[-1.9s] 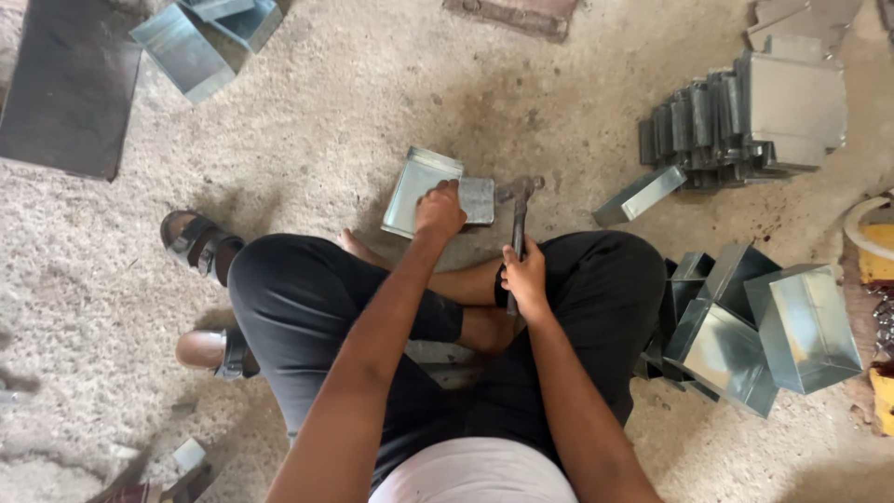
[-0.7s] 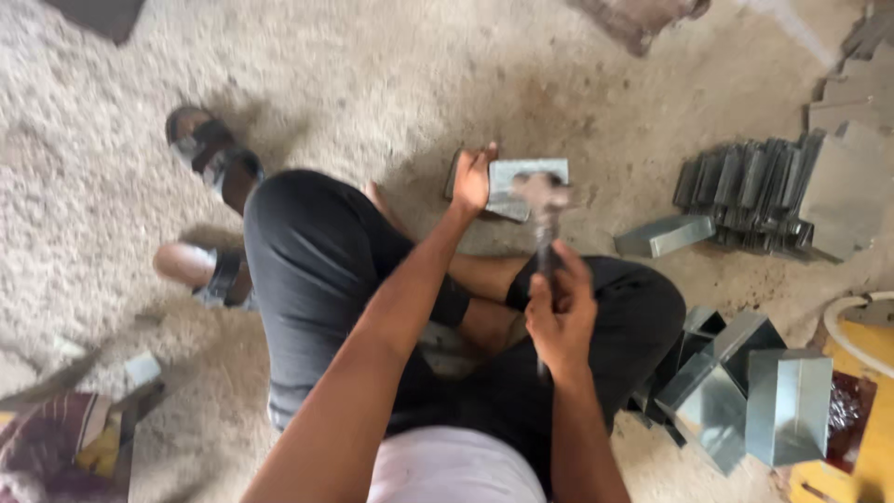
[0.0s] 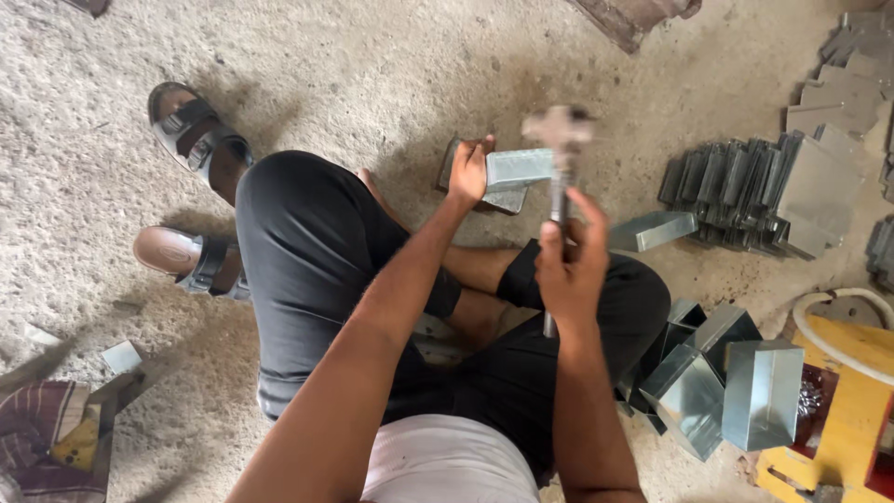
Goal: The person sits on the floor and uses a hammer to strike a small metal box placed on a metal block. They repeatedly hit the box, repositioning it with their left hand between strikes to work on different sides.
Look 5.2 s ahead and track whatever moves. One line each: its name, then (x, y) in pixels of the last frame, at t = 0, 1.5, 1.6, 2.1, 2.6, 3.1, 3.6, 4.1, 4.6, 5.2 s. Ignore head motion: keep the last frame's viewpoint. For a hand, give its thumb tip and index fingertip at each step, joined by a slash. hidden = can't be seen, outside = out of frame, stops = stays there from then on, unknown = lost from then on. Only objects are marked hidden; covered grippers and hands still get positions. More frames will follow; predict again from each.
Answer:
ball-peen hammer: (559, 203) (592, 214) (566, 222) (564, 213) (547, 268) (535, 221) (569, 240) (544, 221) (524, 233) (527, 222)
small open sheet-metal box: (517, 170) (462, 161) (462, 163) (461, 165) (495, 161) (527, 167) (525, 160) (470, 144) (451, 179) outside
left hand: (492, 132)/(494, 150) (507, 140)/(482, 149) (507, 141)/(482, 150) (508, 139)/(484, 148) (511, 137)/(497, 155) (486, 149)/(484, 170) (497, 149)/(487, 156) (481, 161)/(478, 138) (426, 173)/(411, 154) (246, 113)/(362, 3)
right hand: (551, 221)/(577, 186) (569, 246)/(600, 221) (557, 243)/(580, 218) (551, 238)/(564, 218) (535, 283)/(554, 259) (542, 258)/(553, 236) (550, 260)/(568, 238) (527, 231)/(540, 216) (509, 237)/(518, 221) (524, 232)/(528, 218)

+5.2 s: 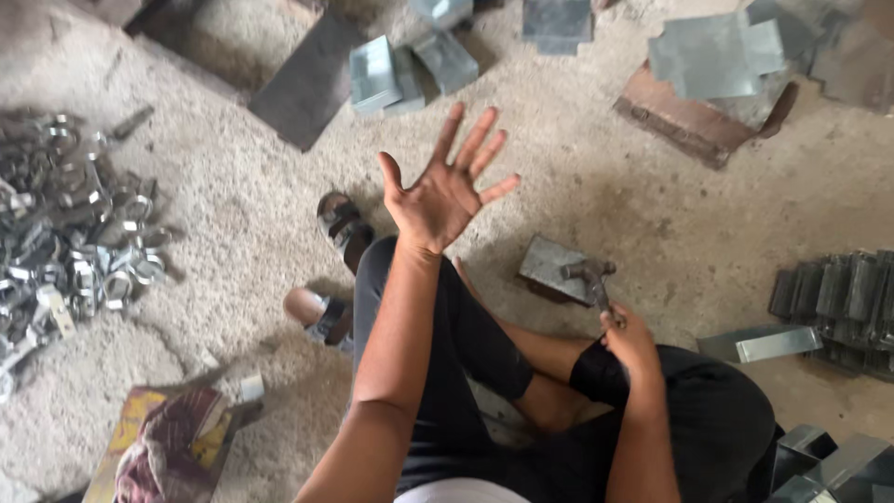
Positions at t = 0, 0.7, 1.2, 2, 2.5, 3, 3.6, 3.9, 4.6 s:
ball-peen hammer: (603, 305) (613, 316) (613, 316) (613, 316) (613, 316) (613, 316) (613, 316) (613, 316) (628, 294)
small open sheet-metal box: (859, 472) (859, 472) (859, 472) (859, 472) outside outside (546, 281) (551, 255) (578, 231)
left hand: (380, 158)/(459, 109) (434, 185)/(505, 151) (519, 220)/(514, 208) (544, 266)/(546, 230) (546, 240)/(542, 239) (552, 238)/(550, 234) (536, 234)/(544, 247) (536, 243)/(547, 219) (544, 240)/(549, 215)
right hand: (602, 316)/(609, 306) (637, 299)/(664, 283) (872, 326)/(862, 205) (795, 410)/(831, 373) outside outside (551, 326)/(542, 322) (568, 295)/(576, 275) (611, 293)/(647, 276)

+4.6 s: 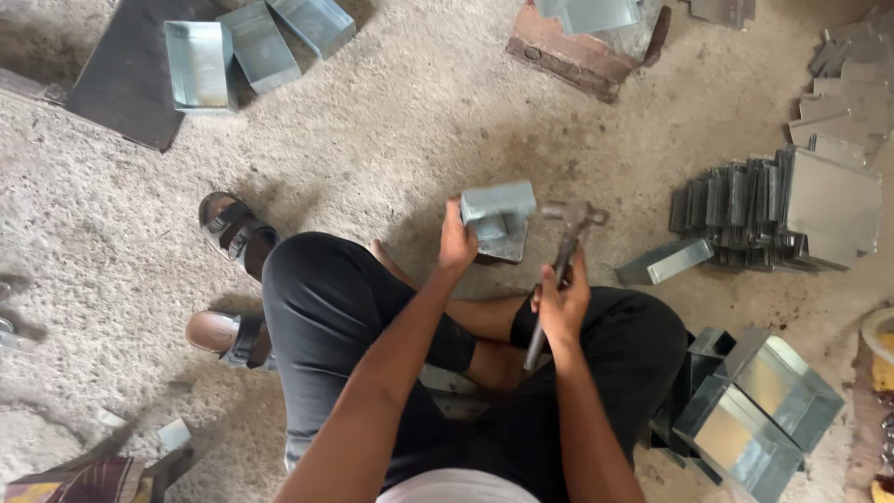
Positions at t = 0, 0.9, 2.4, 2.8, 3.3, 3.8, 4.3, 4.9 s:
ball-peen hammer: (559, 268) (591, 281) (577, 249) (554, 282) (560, 290) (566, 286) (568, 281) (570, 277)
small open sheet-metal box: (497, 212) (475, 219) (476, 215) (475, 212) (479, 204) (511, 223) stops
left hand: (466, 223)/(465, 198) (480, 220)/(487, 198) (479, 216)/(487, 194) (478, 205)/(485, 190) (476, 217)/(480, 187) (480, 235)/(480, 211) stops
right hand: (543, 269)/(571, 243) (574, 297)/(618, 263) (563, 249)/(590, 220) (541, 279)/(566, 255) (545, 287)/(569, 260) (550, 288)/(580, 264) (551, 286)/(585, 262) (553, 282)/(586, 259)

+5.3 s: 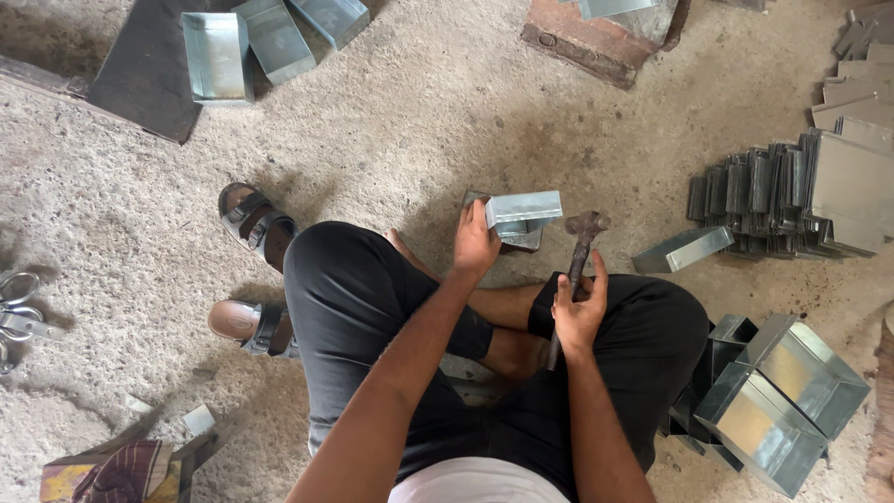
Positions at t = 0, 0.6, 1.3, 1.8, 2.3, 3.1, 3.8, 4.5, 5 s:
ball-peen hammer: (577, 271) (578, 271) (580, 276) (548, 269) (610, 299) (597, 288) (592, 294) (596, 278) (634, 269)
small open sheet-metal box: (524, 214) (521, 213) (520, 208) (510, 210) (523, 209) (516, 208) (511, 208) (516, 203) (474, 219)
right hand: (559, 275)/(594, 251) (561, 277)/(595, 253) (559, 292)/(595, 264) (537, 282)/(556, 244) (589, 314)/(652, 277) (582, 295)/(626, 255) (572, 311)/(622, 275) (577, 290)/(620, 251) (609, 274)/(654, 244)

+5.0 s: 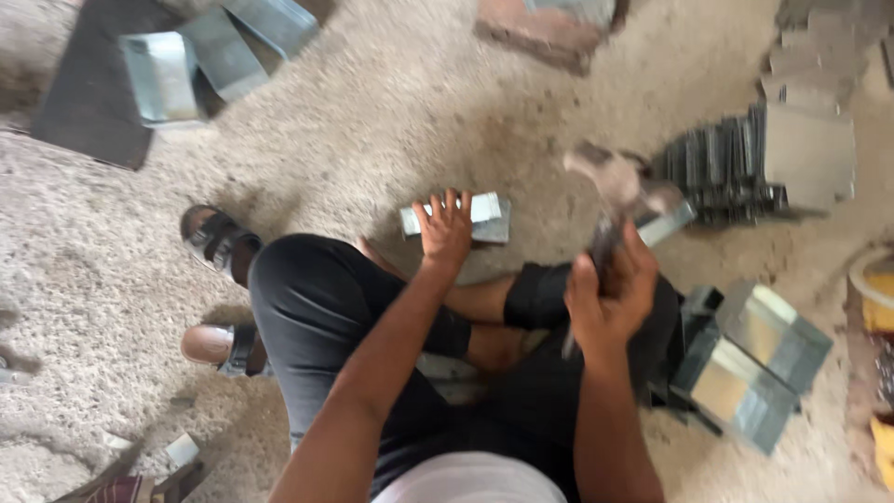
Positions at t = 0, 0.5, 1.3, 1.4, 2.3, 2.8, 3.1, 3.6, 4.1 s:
ball-peen hammer: (601, 249) (555, 243) (553, 220) (542, 219) (529, 251) (508, 246) (496, 222) (492, 227) (489, 230)
small open sheet-metal box: (450, 215) (450, 214) (455, 205) (456, 205) (451, 203) (479, 167) (478, 165) (482, 171) (485, 168)
left hand: (460, 211)/(462, 190) (459, 207)/(462, 186) (461, 206)/(463, 187) (461, 205)/(463, 184) (409, 185)/(407, 156) (498, 182)/(511, 152) (498, 171)/(509, 155) (495, 175)/(510, 158) (494, 181)/(514, 159)
right hand: (578, 256)/(618, 223) (547, 234)/(563, 207) (541, 230)/(554, 204) (534, 227)/(549, 202) (519, 251)/(533, 224) (501, 258)/(517, 228) (490, 233)/(499, 210) (485, 230)/(492, 208) (483, 239)/(487, 217)

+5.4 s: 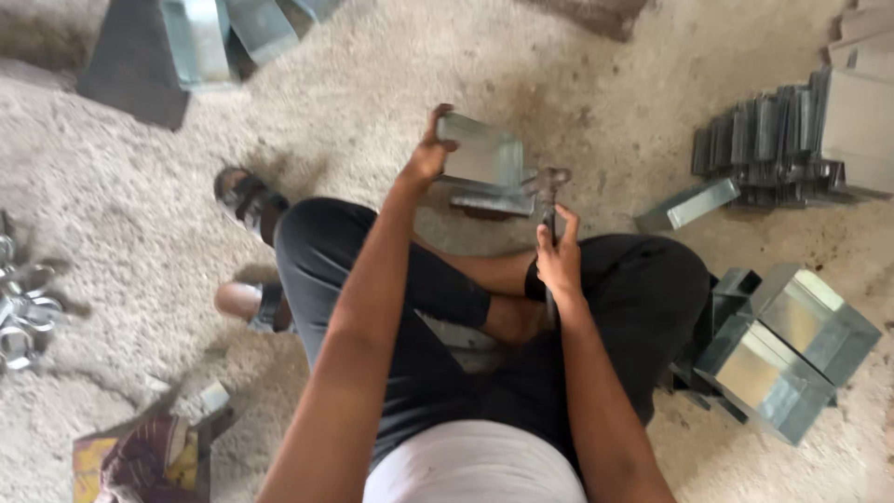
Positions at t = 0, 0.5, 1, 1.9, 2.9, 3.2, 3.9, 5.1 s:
ball-peen hammer: (549, 231) (533, 223) (554, 230) (542, 215) (549, 235) (542, 237) (531, 193) (542, 206)
small open sheet-metal box: (479, 151) (459, 170) (477, 179) (508, 163) (515, 174) (459, 168) (469, 197) (466, 198)
left hand: (450, 147)/(445, 104) (485, 199)/(478, 188) (492, 159)/(481, 169) (470, 165)/(475, 183) (481, 171)/(479, 180) (490, 188)/(489, 183) (445, 192)/(433, 155) (471, 169)/(495, 159)
right hand: (527, 220)/(546, 201) (522, 216)/(539, 199) (540, 229)/(563, 209) (531, 234)/(548, 201) (540, 249)/(556, 222) (537, 229)/(550, 217) (524, 200)/(535, 175) (535, 211)/(546, 195)

